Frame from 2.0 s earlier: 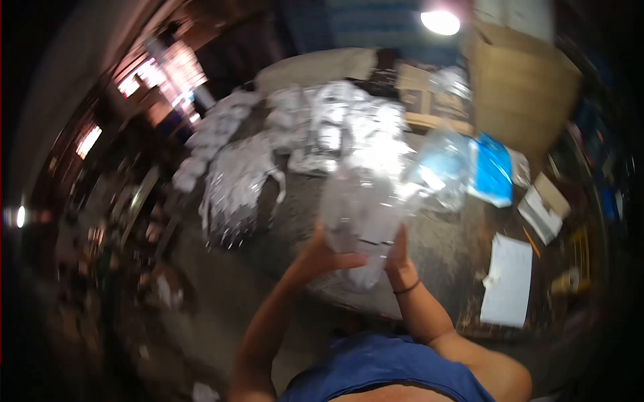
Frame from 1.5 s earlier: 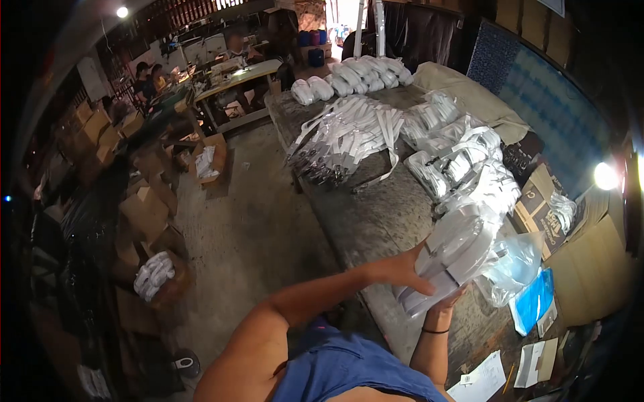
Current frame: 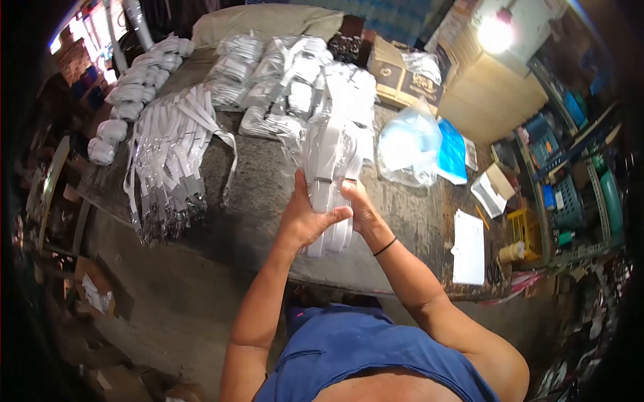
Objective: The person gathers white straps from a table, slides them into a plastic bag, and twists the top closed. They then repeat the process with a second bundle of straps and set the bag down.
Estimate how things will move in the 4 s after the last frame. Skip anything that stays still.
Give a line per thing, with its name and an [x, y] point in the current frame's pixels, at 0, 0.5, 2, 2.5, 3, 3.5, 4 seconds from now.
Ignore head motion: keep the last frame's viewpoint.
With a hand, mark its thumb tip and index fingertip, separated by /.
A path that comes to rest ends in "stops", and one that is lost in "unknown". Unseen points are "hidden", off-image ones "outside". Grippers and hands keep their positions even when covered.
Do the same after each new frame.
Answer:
bundle of white straps: [330, 181] [408, 210] [455, 206] [458, 203] [457, 214] [475, 234] [470, 254]
translucent plastic bag: [409, 147] [409, 147] [409, 147] [409, 147] [415, 146] [437, 155] [428, 171]
left hand: [353, 215]/[312, 166] [426, 212]/[389, 181] [462, 202]/[445, 190] [461, 191]/[430, 186] [422, 158]/[416, 154] [447, 175]/[439, 165] [454, 179]/[449, 174]
right hand: [343, 187]/[327, 170] [420, 213]/[400, 199] [458, 213]/[446, 202] [467, 210]/[450, 199] [466, 226]/[450, 216] [480, 250]/[471, 233] [475, 266]/[466, 253]

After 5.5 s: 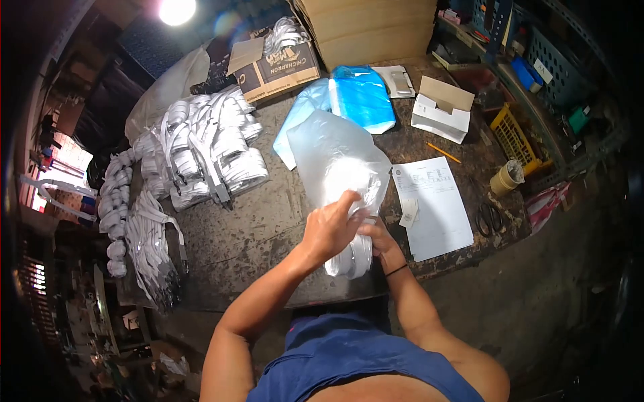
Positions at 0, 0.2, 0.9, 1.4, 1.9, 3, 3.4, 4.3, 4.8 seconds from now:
bundle of white straps: [351, 216] [343, 219] [332, 217] [337, 195] [338, 202] [277, 221] [251, 233] [259, 209] [206, 211]
translucent plastic bag: [340, 166] [329, 165] [309, 168] [327, 175] [338, 220] [247, 219] [245, 220] [247, 194] [196, 178]
left hand: [365, 207]/[358, 196] [364, 205]/[357, 202] [332, 199]/[331, 193] [311, 247]/[308, 250] [375, 317]/[366, 315] [183, 188]/[195, 198] [213, 213]/[210, 192] [259, 166]/[263, 159] [175, 134]/[169, 105]
right hand: [358, 229]/[349, 209] [348, 227]/[342, 210] [336, 222]/[331, 208] [350, 197]/[346, 193] [344, 195]/[333, 192] [278, 210]/[307, 196] [296, 183]/[289, 161] [206, 153]/[198, 135] [189, 170]/[207, 146]

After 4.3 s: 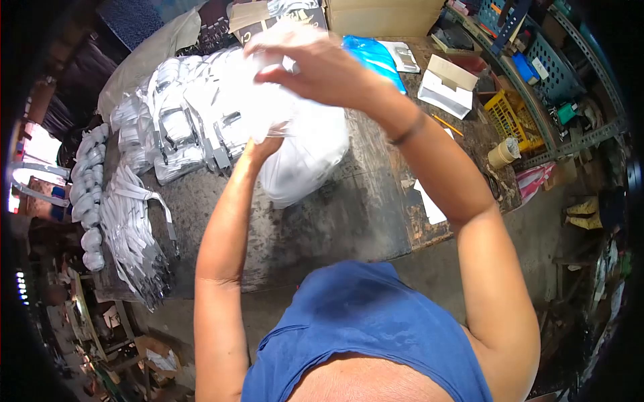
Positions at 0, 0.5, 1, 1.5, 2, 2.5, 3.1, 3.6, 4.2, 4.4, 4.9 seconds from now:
bundle of white straps: [305, 161] [257, 155] [293, 227] [307, 231] [272, 205] [277, 232] [278, 256] [274, 342] [287, 333] [288, 330] [243, 302]
translucent plastic bag: [299, 141] [257, 106] [254, 213] [276, 209] [331, 142] [220, 201] [255, 155] [345, 345] [361, 348] [368, 334] [151, 323]
left hand: [288, 119]/[292, 112] [251, 39]/[248, 5] [279, 225]/[271, 216] [300, 193]/[295, 188] [275, 163]/[272, 134] [261, 190]/[250, 164] [303, 251]/[308, 213] [334, 369]/[388, 318] [228, 345]/[269, 296] [277, 361]/[252, 288] [184, 275]/[213, 255]
right hand: [275, 78]/[270, 53] [236, 102]/[259, 78] [257, 199]/[252, 192] [267, 197]/[259, 172] [279, 174]/[273, 118] [217, 202]/[210, 173] [355, 245]/[312, 194] [336, 353]/[297, 338] [322, 363]/[285, 355] [284, 317]/[268, 307] [140, 256]/[131, 222]

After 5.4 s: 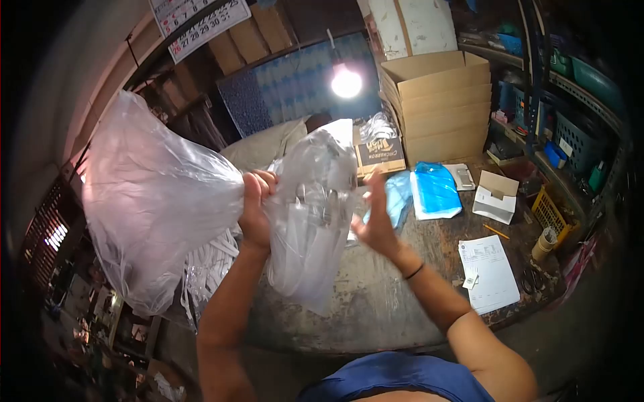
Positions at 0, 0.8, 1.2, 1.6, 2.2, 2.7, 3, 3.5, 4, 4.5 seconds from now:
bundle of white straps: [312, 223] [317, 159] [323, 193] [268, 251] [256, 259] [270, 264] [288, 300] [287, 290] [316, 330] [350, 324]
translucent plastic bag: [267, 206] [291, 129] [303, 158] [271, 207] [250, 241] [266, 252] [288, 291] [304, 262] [318, 325] [351, 323]
left hand: [247, 176]/[263, 197] [298, 94]/[294, 102] [297, 134]/[294, 125] [263, 179]/[273, 157] [244, 189]/[267, 178] [267, 220]/[274, 219] [292, 263]/[295, 260] [293, 236]/[301, 230] [316, 303]/[320, 300] [339, 306]/[342, 304]
right hand: [350, 211]/[376, 170] [326, 194]/[332, 162] [358, 189]/[336, 200] [366, 179]/[357, 177] [260, 175]/[249, 165] [246, 185]/[235, 171] [310, 229]/[312, 213] [302, 274]/[301, 282] [328, 307]/[325, 302] [341, 296]/[343, 299]

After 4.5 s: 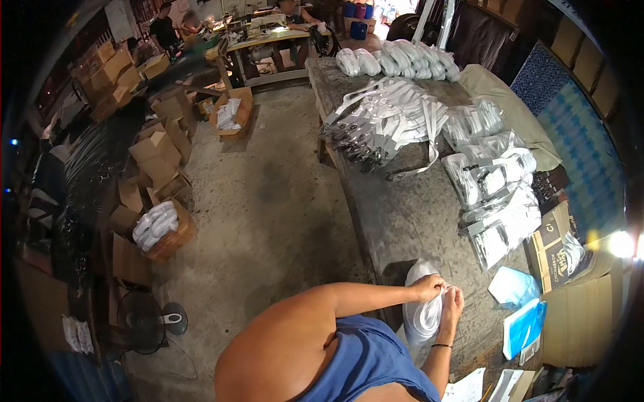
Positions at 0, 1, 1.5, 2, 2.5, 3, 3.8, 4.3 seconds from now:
bundle of white straps: [423, 305] [408, 280] [375, 190] [347, 247] [250, 156] [197, 89] [272, 38] [282, 32]
translucent plastic bag: [424, 305] [408, 280] [377, 181] [347, 237] [251, 149] [198, 86] [273, 36] [283, 30]
left hand: [440, 289]/[442, 290] [426, 265]/[425, 266] [373, 255]/[374, 249] [348, 401]/[351, 384] [247, 232]/[213, 222] [174, 136]/[164, 127] [273, 27]/[272, 25] [274, 4]/[277, 5]
right hand: [451, 287]/[447, 289] [430, 271]/[429, 267] [381, 248]/[411, 215] [331, 358]/[344, 306] [233, 259]/[232, 201] [174, 144]/[182, 106] [287, 39]/[294, 39] [294, 35]/[308, 33]

